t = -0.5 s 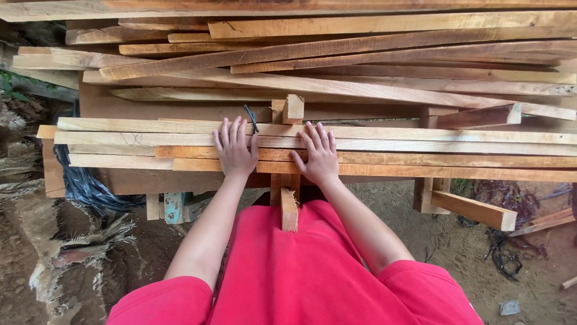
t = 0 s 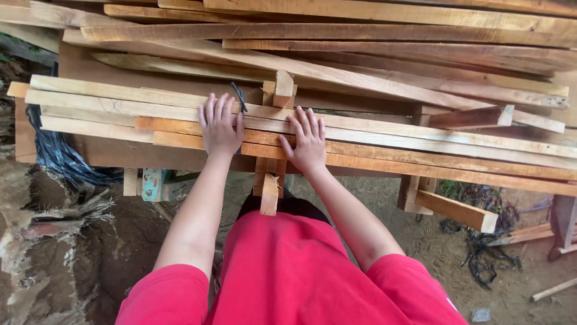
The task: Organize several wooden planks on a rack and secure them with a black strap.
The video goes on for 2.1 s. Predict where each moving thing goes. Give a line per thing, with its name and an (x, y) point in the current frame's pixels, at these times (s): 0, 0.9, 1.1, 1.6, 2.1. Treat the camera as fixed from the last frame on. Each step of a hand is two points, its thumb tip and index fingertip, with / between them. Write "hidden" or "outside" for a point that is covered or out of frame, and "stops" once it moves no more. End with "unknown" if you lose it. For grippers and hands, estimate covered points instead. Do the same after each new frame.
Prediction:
black plastic strap: hidden hidden hidden (43, 153) (34, 137)
left hand: (241, 114)/(233, 98) (137, 158)/(138, 154) (56, 164)/(54, 160) (54, 149)/(52, 148) (64, 163)/(60, 155)
right hand: (279, 136)/(289, 116) (139, 132)/(137, 127) (88, 146)/(90, 140) (41, 158)/(49, 153) (45, 143)/(48, 142)

